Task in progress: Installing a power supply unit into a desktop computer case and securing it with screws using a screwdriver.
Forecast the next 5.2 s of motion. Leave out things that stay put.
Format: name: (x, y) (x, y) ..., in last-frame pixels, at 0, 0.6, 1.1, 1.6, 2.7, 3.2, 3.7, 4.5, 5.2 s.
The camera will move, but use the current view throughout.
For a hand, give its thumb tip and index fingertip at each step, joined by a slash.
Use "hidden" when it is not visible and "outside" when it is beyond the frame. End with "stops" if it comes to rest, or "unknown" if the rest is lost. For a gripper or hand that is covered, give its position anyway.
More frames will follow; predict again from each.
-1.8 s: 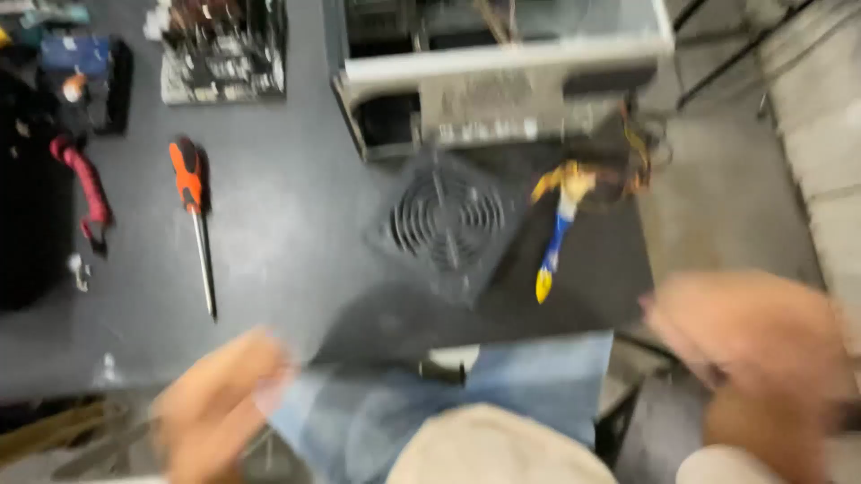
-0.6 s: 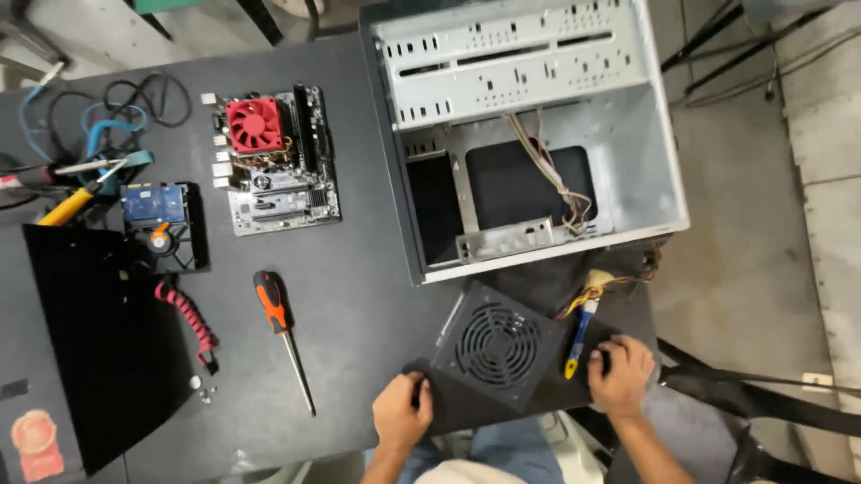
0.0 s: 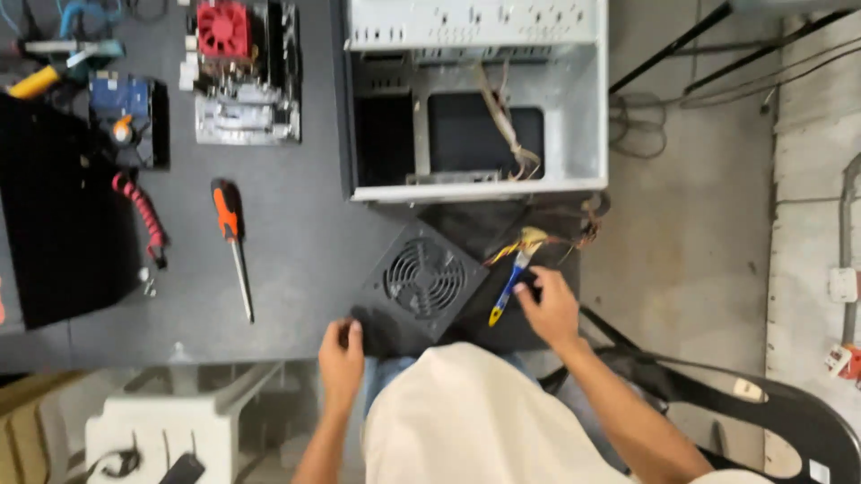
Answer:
black power supply unit: (424, 280) (381, 289) (372, 292) (372, 292) (412, 299) (462, 342) (485, 139) (310, 52) (413, 111)
blue-handled paintbrush: (515, 274) (528, 288) (524, 372) (273, 282) (276, 274) stops
left hand: (355, 327)/(351, 323) (369, 287)/(339, 250) (371, 313)/(370, 302) (280, 258)/(278, 270) (325, 255)/(354, 253) (371, 318)/(403, 259) (423, 224)/(406, 190) (324, 137)/(158, 63) (444, 181)/(377, 139)
right hand: (518, 289)/(531, 276) (520, 305)/(539, 286) (518, 383)/(520, 385) (431, 310)/(439, 269) (466, 353)/(454, 315) (550, 364)/(539, 284) (525, 167)/(532, 47) (504, 17)/outside (416, 48)/(446, 35)

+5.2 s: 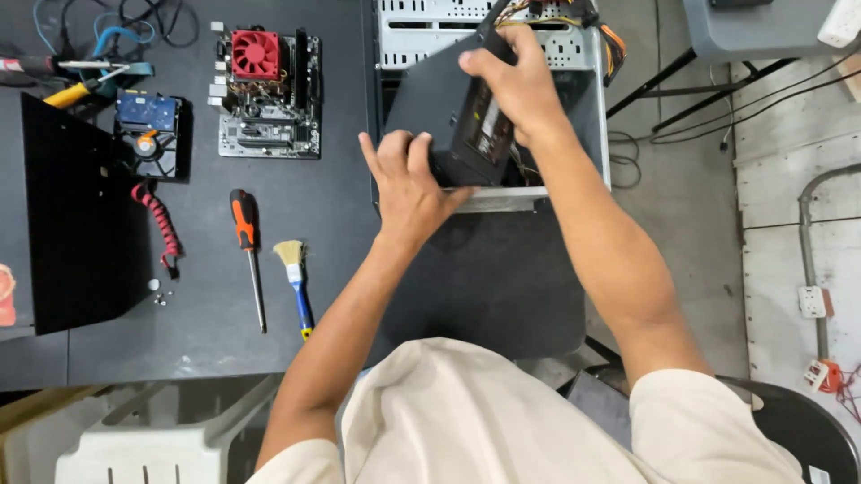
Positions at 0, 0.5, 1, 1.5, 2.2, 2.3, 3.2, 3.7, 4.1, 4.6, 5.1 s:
black power supply unit: (455, 114) (490, 150) (464, 135) (415, 147) (420, 151) (421, 149) (401, 190) (407, 210) (399, 225) (386, 217) (390, 227)
silver metal I/O shield plate: hidden hidden hidden hidden hidden (468, 194) (482, 223) (479, 248) (476, 244) (475, 251) (459, 252)
left hand: (480, 179)/(423, 137) (401, 149)/(383, 125) (382, 151)/(370, 119) (378, 150)/(356, 126) (450, 128)/(421, 86) (438, 121)/(415, 82) (434, 167)/(443, 163) (418, 231)/(423, 173) (432, 212)/(430, 163) (429, 216)/(433, 187) (406, 197)/(413, 176)
right hand: (464, 57)/(487, 49) (546, 101)/(539, 106) (487, 85)/(498, 89) (388, 105)/(409, 92) (475, 193)/(479, 195) (479, 199)/(475, 198) (515, 231)/(509, 223) (515, 257)/(499, 250) (496, 260)/(494, 257) (491, 259)/(491, 261) (478, 251)/(485, 263)

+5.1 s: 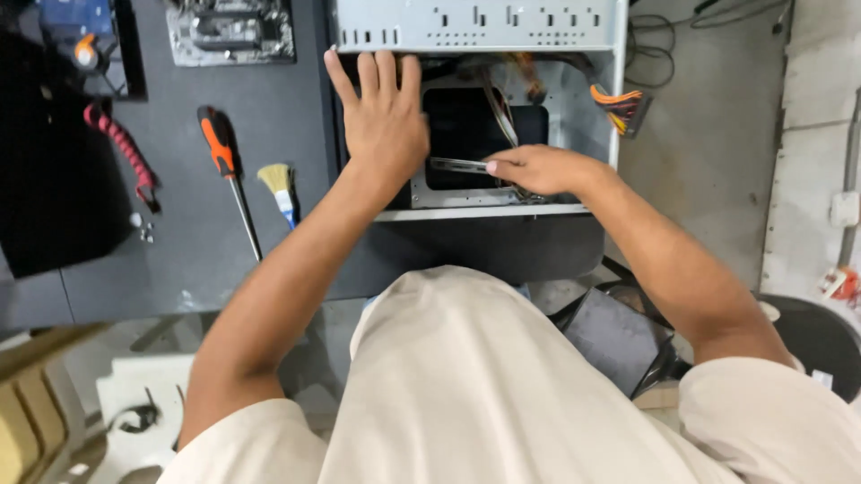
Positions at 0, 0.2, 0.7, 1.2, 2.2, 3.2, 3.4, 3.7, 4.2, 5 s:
left hand: (399, 102)/(404, 71) (345, 176)/(307, 162) (408, 221)/(406, 209) (416, 218)/(410, 210) (417, 217)/(406, 216) (418, 216)/(411, 210) (412, 214)/(405, 208) (417, 216)/(410, 217) (417, 216)/(412, 215) (417, 215)/(416, 207)
right hand: (488, 165)/(495, 178) (486, 178)/(478, 175) (482, 204)/(464, 200) (477, 205)/(465, 205) (459, 210)/(474, 202) (453, 204)/(461, 209) (454, 203)/(461, 213) (453, 211)/(462, 212) (471, 208)/(481, 205) (475, 211)/(481, 212)

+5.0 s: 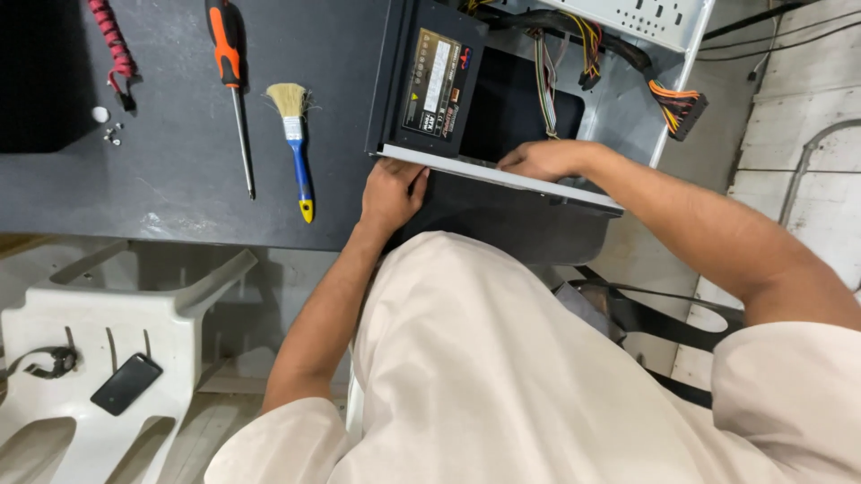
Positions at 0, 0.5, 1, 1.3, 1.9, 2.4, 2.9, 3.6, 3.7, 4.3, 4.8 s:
left hand: (429, 173)/(430, 164) (433, 170)/(425, 171) (439, 171)/(417, 185) (439, 171)/(420, 183) (433, 172)/(423, 177) (425, 170)/(418, 170) (421, 170)/(424, 164) (411, 176)/(417, 167) (394, 178)/(400, 172) (395, 148)/(373, 103) (398, 162)/(374, 107)
right hand: (494, 178)/(494, 181) (513, 173)/(498, 180) (501, 177)/(491, 179) (507, 183)/(495, 185) (489, 181)/(473, 181) (483, 170)/(472, 172) (469, 163)/(456, 165) (455, 161)/(473, 163) (462, 145)/(478, 151) (473, 35)/(449, 15) (468, 20)/(434, 31)

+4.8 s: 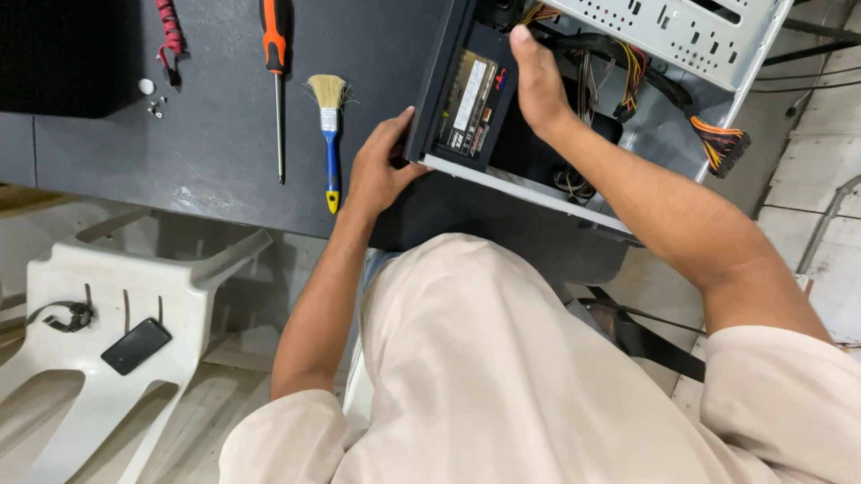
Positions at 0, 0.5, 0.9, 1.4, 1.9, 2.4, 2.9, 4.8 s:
black power supply unit: (476, 102) (494, 123) (494, 104) (506, 99) stops
open desktop computer case: (592, 94) (604, 94) (609, 75) (617, 73) stops
silver metal I/O shield plate: hidden hidden hidden hidden (537, 158) (583, 128) (707, 236) hidden
left hand: (429, 165)/(412, 108) (455, 190)/(426, 115) (454, 172)/(427, 104) (430, 170)/(388, 124) (515, 215)/(521, 183) (486, 212)/(492, 194) (486, 210)/(490, 201) (426, 179)/(431, 178)
right hand: (520, 35)/(483, 40) (540, 37)/(497, 83) (536, 13)/(504, 32) (550, 147)/(551, 141) (526, 168)/(528, 164) (591, 140)/(584, 109) (701, 268)/(691, 263) (481, 378)/(479, 374)

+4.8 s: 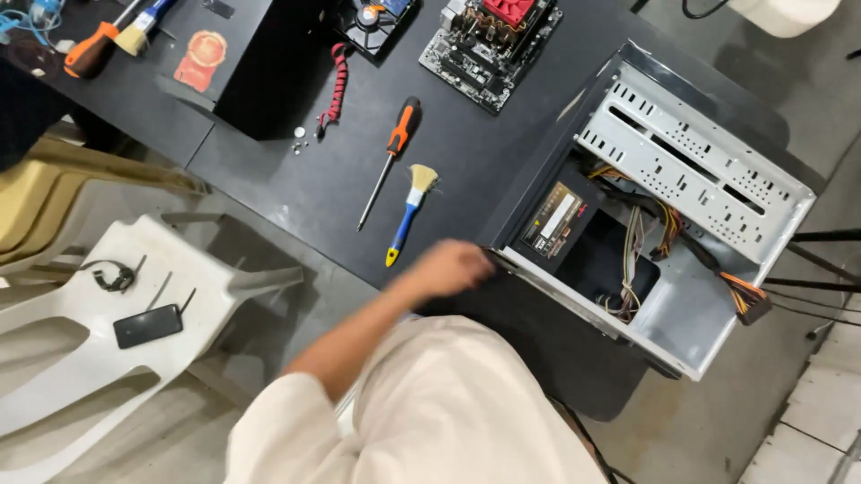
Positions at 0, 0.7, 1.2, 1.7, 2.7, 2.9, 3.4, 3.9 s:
orange and black screwdriver: (390, 157) (390, 157) (390, 157) (390, 157) (391, 167) (388, 156) (568, 253) (579, 316)
open desktop computer case: (657, 215) (652, 212) (684, 161) (677, 173) stops
small silver screws: (299, 147) (299, 147) (299, 147) (289, 152) (294, 235) (301, 249) (416, 191) (527, 230)
left hand: (482, 266)/(485, 267) (474, 207)/(466, 185) (459, 211)/(460, 196) (288, 146)/(290, 141) (293, 232)/(291, 231) (295, 247)/(299, 247) (407, 191)/(404, 188) (527, 218)/(517, 227)
right hand: (465, 476)/(463, 472) (707, 359)/(708, 356) (808, 264)/(803, 270) (647, 284)/(650, 280) (379, 183)/(368, 180) (373, 167)/(369, 167) (551, 256)/(528, 243) (587, 328)/(580, 305)

